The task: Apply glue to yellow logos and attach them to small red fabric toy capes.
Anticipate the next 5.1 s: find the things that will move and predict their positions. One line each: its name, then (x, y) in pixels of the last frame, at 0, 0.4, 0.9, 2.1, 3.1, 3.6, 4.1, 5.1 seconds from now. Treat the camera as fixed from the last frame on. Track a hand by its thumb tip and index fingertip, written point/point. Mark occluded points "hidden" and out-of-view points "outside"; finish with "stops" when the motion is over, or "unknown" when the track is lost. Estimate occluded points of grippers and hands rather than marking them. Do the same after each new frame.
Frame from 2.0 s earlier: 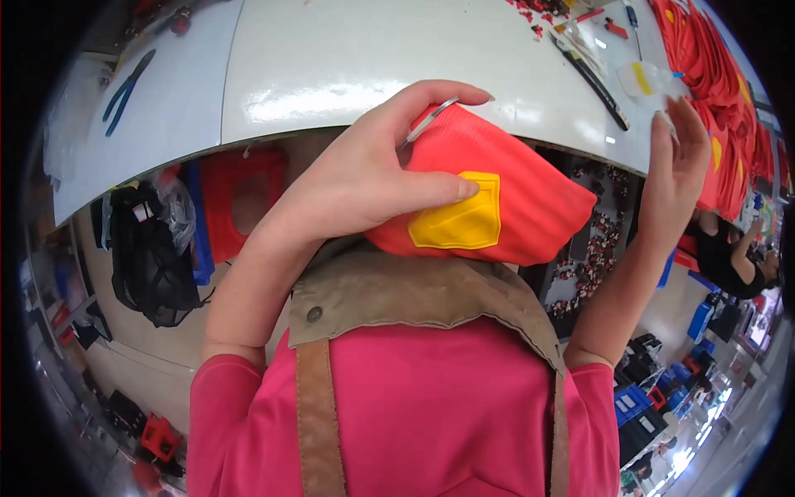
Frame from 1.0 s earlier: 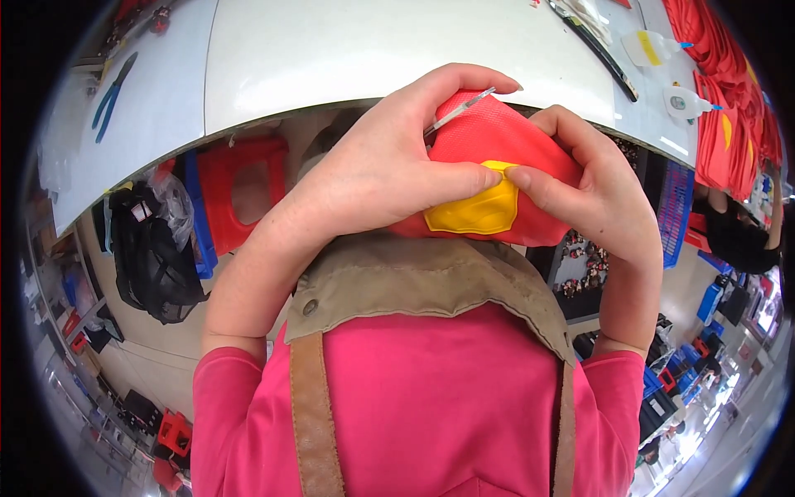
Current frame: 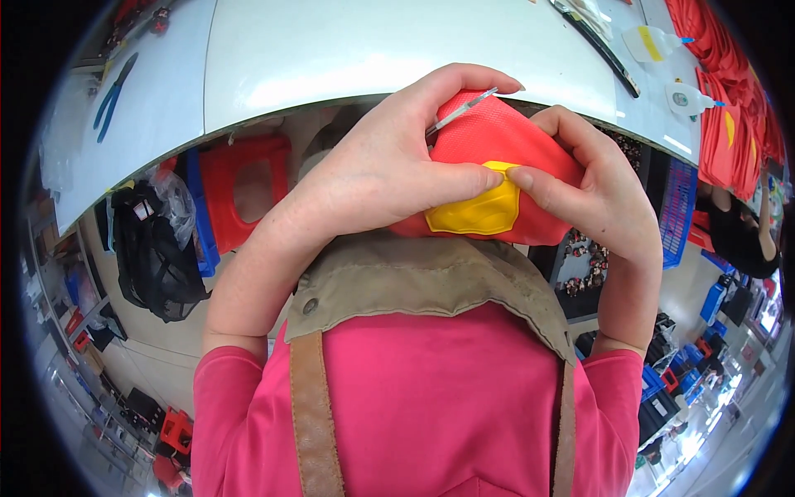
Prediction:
red toy cape with yellow logo: (484, 171) (509, 154) (450, 79) (390, 106) (381, 70) (367, 84) (383, 78) (362, 400)
curved metal tweezers: (460, 111) (464, 106) (269, 64) (283, 23) (207, 36) (207, 45) (210, 48) hidden
left hand: (493, 176)/(507, 91) (505, 183)/(523, 49) (364, 80)/(327, 22) (342, 35)/(345, 26) (296, 56)/(275, 1) (299, 67)/(274, 10) (300, 71)/(278, 15) (76, 154)/(116, 46)
right hand: (518, 178)/(526, 149) (539, 174)/(547, 147) (579, 80)/(551, 45) (557, 127)/(484, 29) (459, 62)/(449, 8) unknown

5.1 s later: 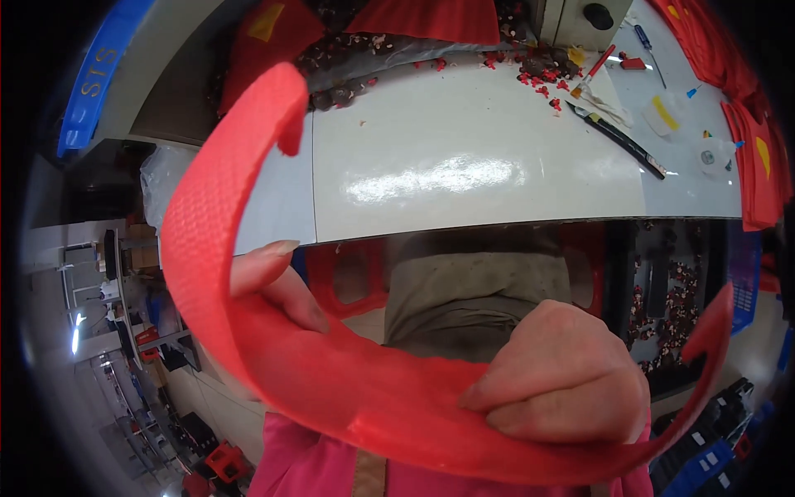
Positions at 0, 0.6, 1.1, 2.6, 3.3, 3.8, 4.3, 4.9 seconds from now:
red toy cape with yellow logo: (385, 398) (432, 243) (427, 254) (423, 226) (451, 151) (696, 275) (775, 183) (726, 104)
red toy cape with yellow logo: (425, 19) (425, 19) (425, 19) (425, 19) (425, 19) (434, 3) outside (398, 37)
curved metal tweezers: hidden (320, 190) (322, 181) (313, 185) (322, 74) hidden hidden hidden
left hand: (280, 302)/(273, 235) (376, 212)/(358, 168) (364, 203)/(358, 167) (366, 204)/(356, 162) (351, 83)/(356, 69) outside outside (329, 19)/(352, 24)
right hand: (500, 432)/(478, 382) (463, 232)/(462, 169) (491, 195)/(451, 189) (454, 220)/(446, 168) (533, 113)/(524, 85) (726, 304)/(736, 267) unknown

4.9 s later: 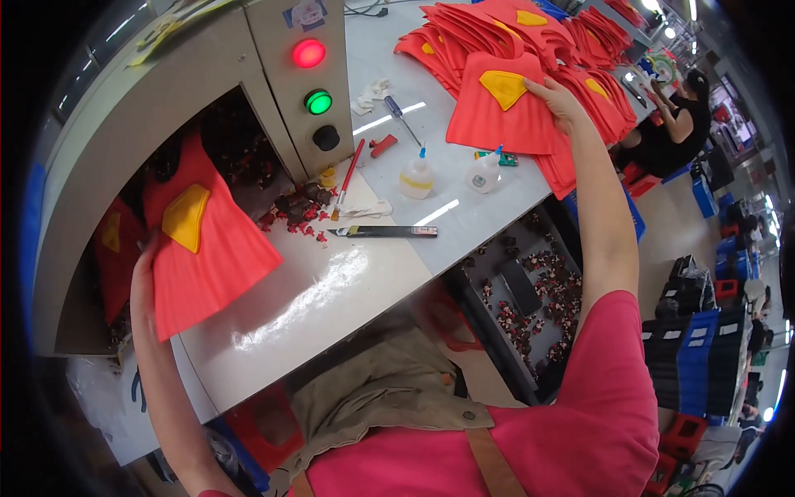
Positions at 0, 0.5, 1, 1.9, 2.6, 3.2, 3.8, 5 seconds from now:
red toy cape with yellow logo: (502, 104) (471, 81) (456, 91) (435, 102) stops
red toy cape with yellow logo: (199, 242) (190, 306) (203, 326) (276, 398) (271, 404) (263, 410) (259, 416) (271, 403)
curved metal tweezers: hidden (131, 309) (141, 327) (202, 372) (197, 351) (189, 351) (184, 361) (199, 359)
left hand: (155, 231)/(172, 224) (144, 298)/(156, 281) (150, 322)/(159, 305) (233, 366)/(232, 345) (228, 359)/(228, 330) (223, 369)/(221, 329) (229, 384)/(220, 332) (218, 352)/(225, 339)
right hand: (525, 80)/(524, 77) (491, 52)/(494, 50) (474, 73)/(489, 67) (300, 350)/(291, 338) (290, 374)/(272, 361) (289, 402)/(275, 387) (289, 404)/(282, 385) (286, 384)/(271, 359)

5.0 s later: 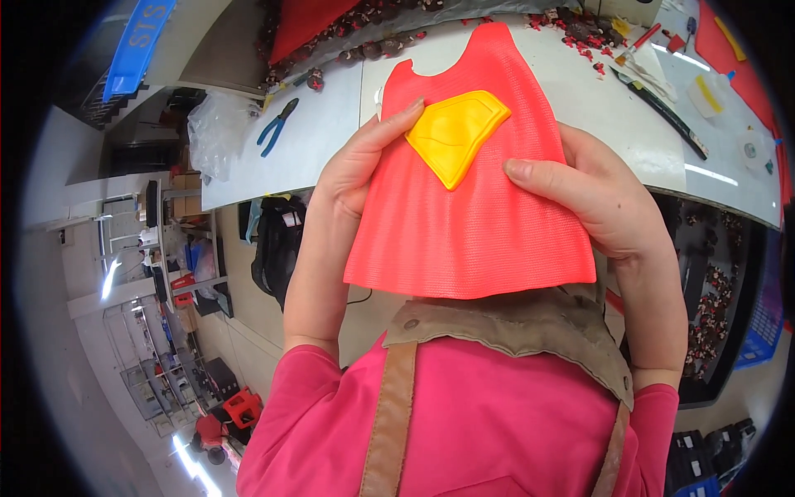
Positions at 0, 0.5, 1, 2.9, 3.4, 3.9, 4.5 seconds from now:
red toy cape with yellow logo: (466, 180) (473, 183) (485, 181) (543, 244) (518, 238) (506, 240) (502, 231)
curved metal tweezers: (378, 106) (382, 106) (388, 112) (509, 178) (478, 185) (457, 192) (457, 187)
clear glue bottle with blue tip: (755, 150) (755, 150) (755, 150) (764, 147) (724, 236) (612, 290) (571, 269)
left hand: (412, 104)/(423, 104) (418, 110)/(434, 109) (412, 113)/(438, 111) (526, 211)/(529, 204) (494, 221)/(496, 203) (485, 240)/(487, 206) (484, 223)/(485, 200)
right hand: (509, 166)/(487, 139) (525, 149)/(496, 137) (527, 124)/(491, 105) (754, 146)/(757, 142) (698, 241)/(703, 210) (573, 337)/(609, 267) (549, 294)/(573, 250)

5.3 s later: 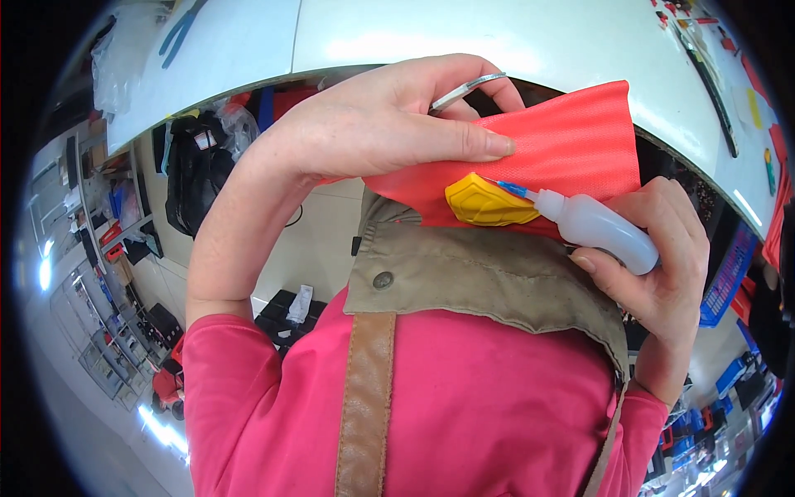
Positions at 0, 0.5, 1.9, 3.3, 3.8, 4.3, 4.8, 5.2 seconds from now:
red toy cape with yellow logo: (524, 165) hidden (513, 149) (565, 28) (564, 29) (556, 40) stops
clear glue bottle with blue tip: (599, 229) (600, 230) (661, 226) (767, 174) stops
right hand: (576, 258)/(614, 215) (580, 257)/(616, 215) (646, 254)/(668, 210) (639, 116)/(652, 78) (635, 121)/(643, 89) (675, 143)/(686, 123) (744, 175)/(771, 179) unknown

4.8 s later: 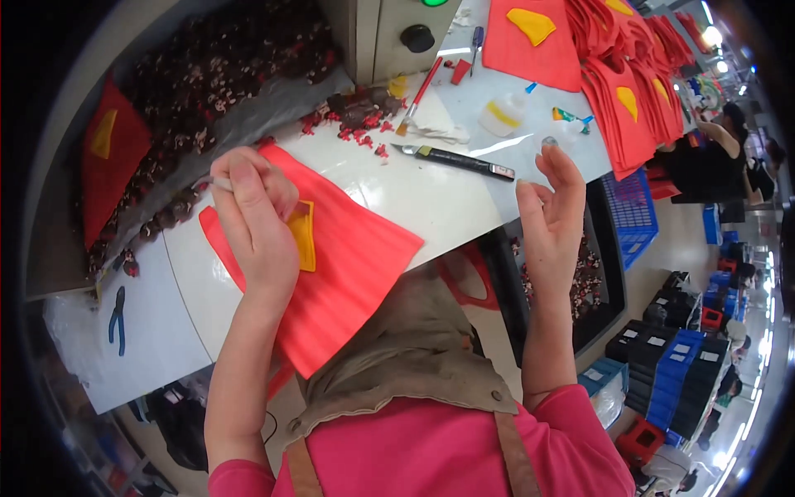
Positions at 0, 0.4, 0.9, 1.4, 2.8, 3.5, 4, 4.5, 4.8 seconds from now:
curved metal tweezers: (219, 183) (227, 165) (218, 181) (225, 183) hidden (230, 172) (227, 176) (226, 178) (221, 181)
glue bottle with yellow band: (503, 114) (516, 105) (438, 202) (397, 214) (530, 143) (507, 88) stops
left hand: (239, 160)/(263, 165) (248, 152)/(269, 153) (211, 186)/(244, 185) (216, 185)/(249, 180) (248, 151)/(269, 156) (245, 147)/(267, 167) (242, 152)/(264, 172) (244, 154)/(266, 169) (237, 159)/(260, 167)
right hand: (521, 186)/(553, 148) (499, 108)/(521, 92) (433, 228)/(437, 191) (391, 237)/(409, 202) (515, 149)/(514, 123) (492, 96)/(533, 76) (392, 218)/(389, 203) (384, 219)/(393, 213) (388, 221)/(401, 218)

